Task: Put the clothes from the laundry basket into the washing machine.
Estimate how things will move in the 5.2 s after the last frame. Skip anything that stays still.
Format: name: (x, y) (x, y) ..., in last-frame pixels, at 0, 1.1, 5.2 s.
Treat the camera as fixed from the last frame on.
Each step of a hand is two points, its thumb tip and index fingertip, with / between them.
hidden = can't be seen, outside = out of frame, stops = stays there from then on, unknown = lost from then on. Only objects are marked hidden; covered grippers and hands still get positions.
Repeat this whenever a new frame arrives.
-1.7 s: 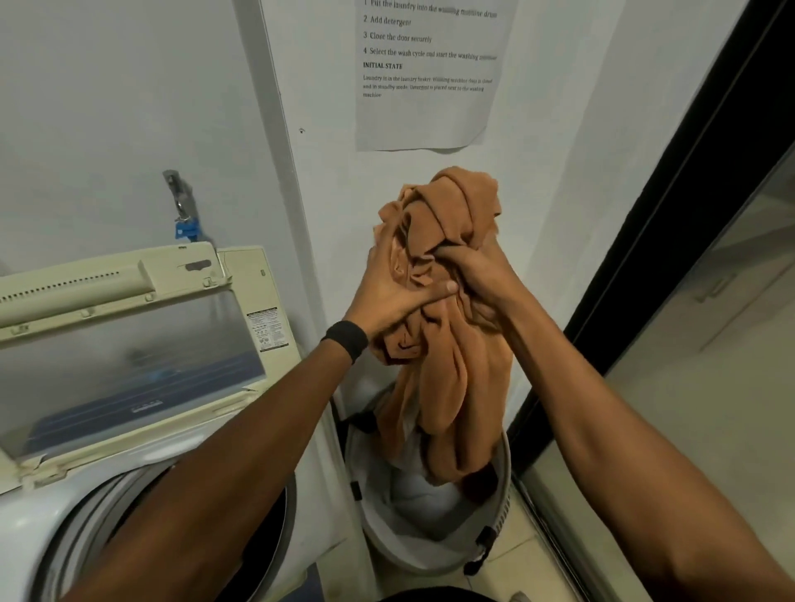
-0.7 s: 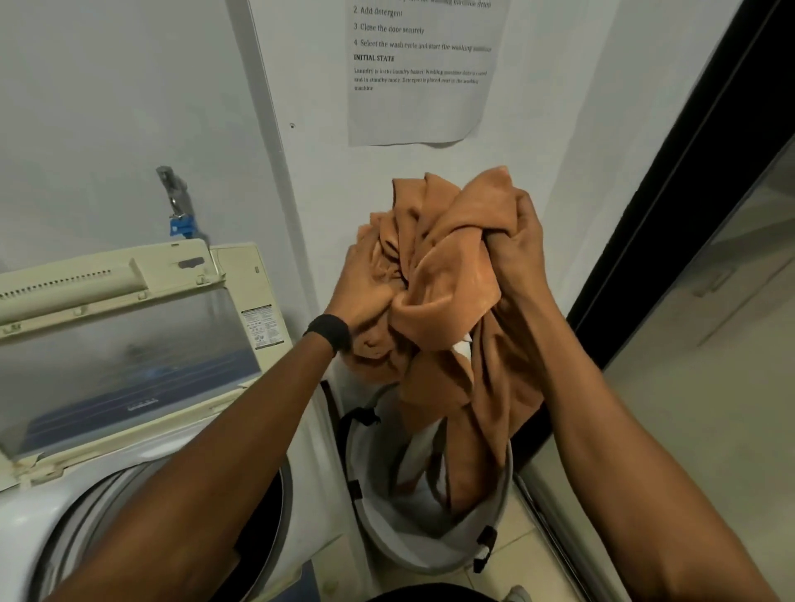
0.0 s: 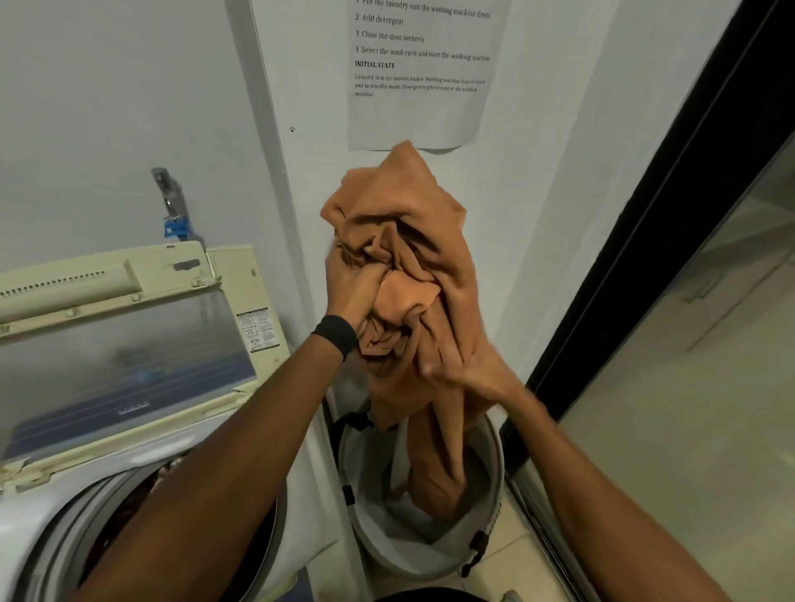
orange cloth: (412, 292) (441, 299) hidden
left hand: (385, 257)/(374, 250) (448, 268)/(405, 243) unknown
right hand: (417, 368)/(450, 305) (467, 235)/(460, 226) unknown

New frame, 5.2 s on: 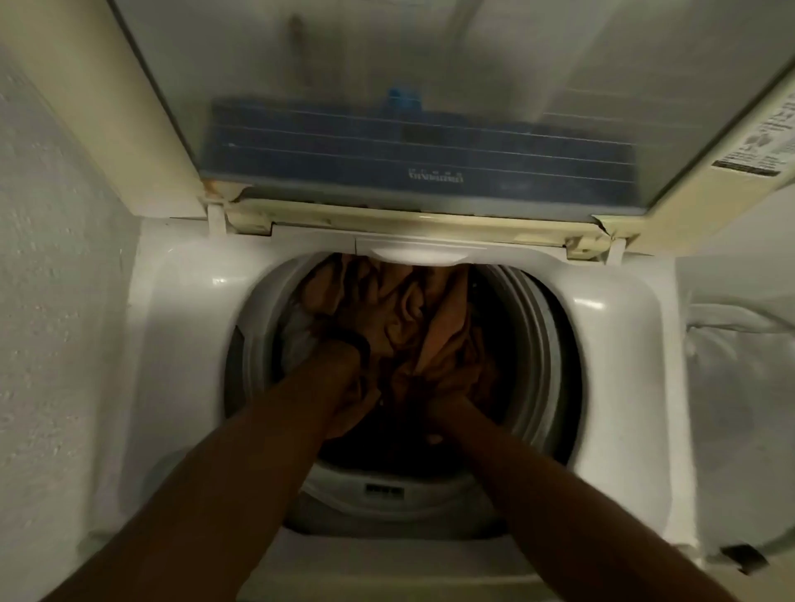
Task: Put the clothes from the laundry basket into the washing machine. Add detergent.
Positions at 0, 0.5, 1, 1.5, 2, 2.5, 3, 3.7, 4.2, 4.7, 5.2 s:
orange cloth: hidden (394, 353) (395, 350) (424, 401) (440, 417) stops

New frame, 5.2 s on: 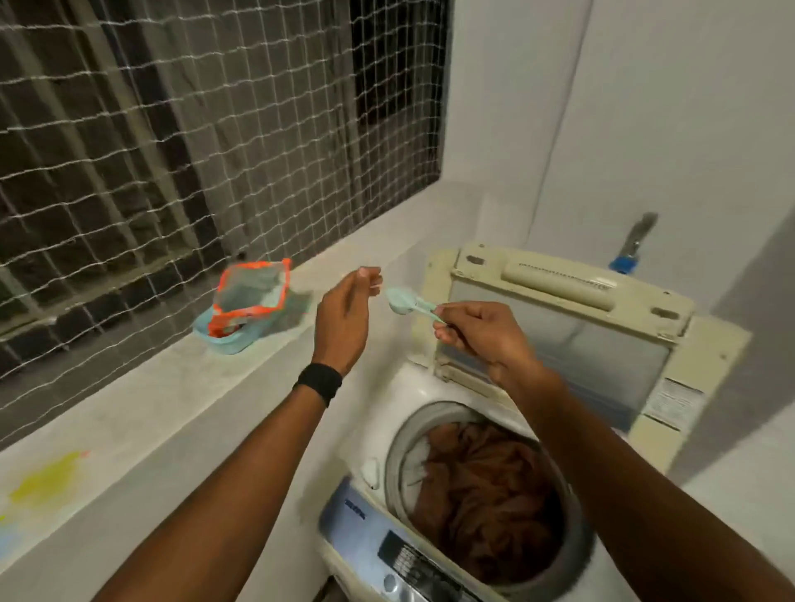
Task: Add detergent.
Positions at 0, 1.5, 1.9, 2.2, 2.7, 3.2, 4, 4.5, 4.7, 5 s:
pale green detergent scoop: (410, 303) (542, 432) (529, 429) (519, 434) (516, 428) (516, 431) (527, 430) (527, 427) (523, 423) (519, 420)
left hand: (361, 271)/(381, 275) (512, 436)/(503, 434) unknown
right hand: (443, 312)/(437, 313) (562, 448)/(557, 443) (549, 444)/(544, 440) (542, 445)/(536, 441) (535, 445)/(535, 436) (537, 455)/(539, 444) (541, 446)/(542, 444) (541, 442)/(542, 439) (538, 438)/(538, 434) (536, 436)/(537, 431)

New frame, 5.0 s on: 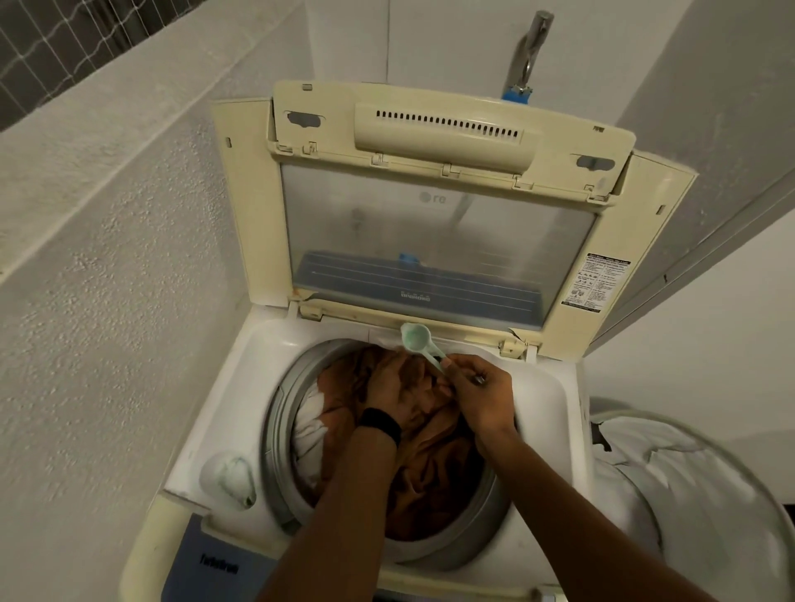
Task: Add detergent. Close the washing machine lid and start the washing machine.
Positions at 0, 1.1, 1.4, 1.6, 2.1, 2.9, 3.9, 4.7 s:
washing machine lid: (435, 223) (435, 223) (435, 223) (435, 223) (435, 223) (435, 223) (441, 247) (387, 423)
pale green detergent scoop: (421, 341) outside outside outside outside outside stops
left hand: (407, 358)/(411, 359) outside outside outside outside (279, 177)/(278, 94) (408, 123)/(393, 123) (339, 578)/(316, 554)
right hand: (445, 361)/(445, 355) outside outside outside outside (338, 179)/(358, 121) (436, 214)/(471, 138) (351, 586)/(400, 576)

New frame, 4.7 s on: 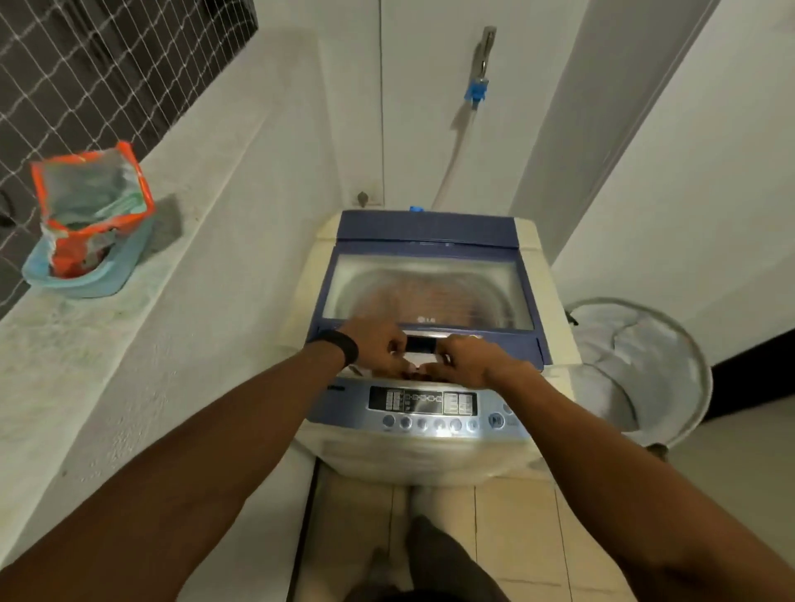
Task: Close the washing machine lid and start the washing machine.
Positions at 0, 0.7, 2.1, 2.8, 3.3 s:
left hand: (412, 367)/(396, 361) (416, 404)/(406, 362) (413, 445)/(397, 375) stops
right hand: (421, 368)/(447, 367) (452, 417)/(466, 386) (480, 476)/(504, 413) (485, 478)/(499, 416) (466, 490)/(477, 422)

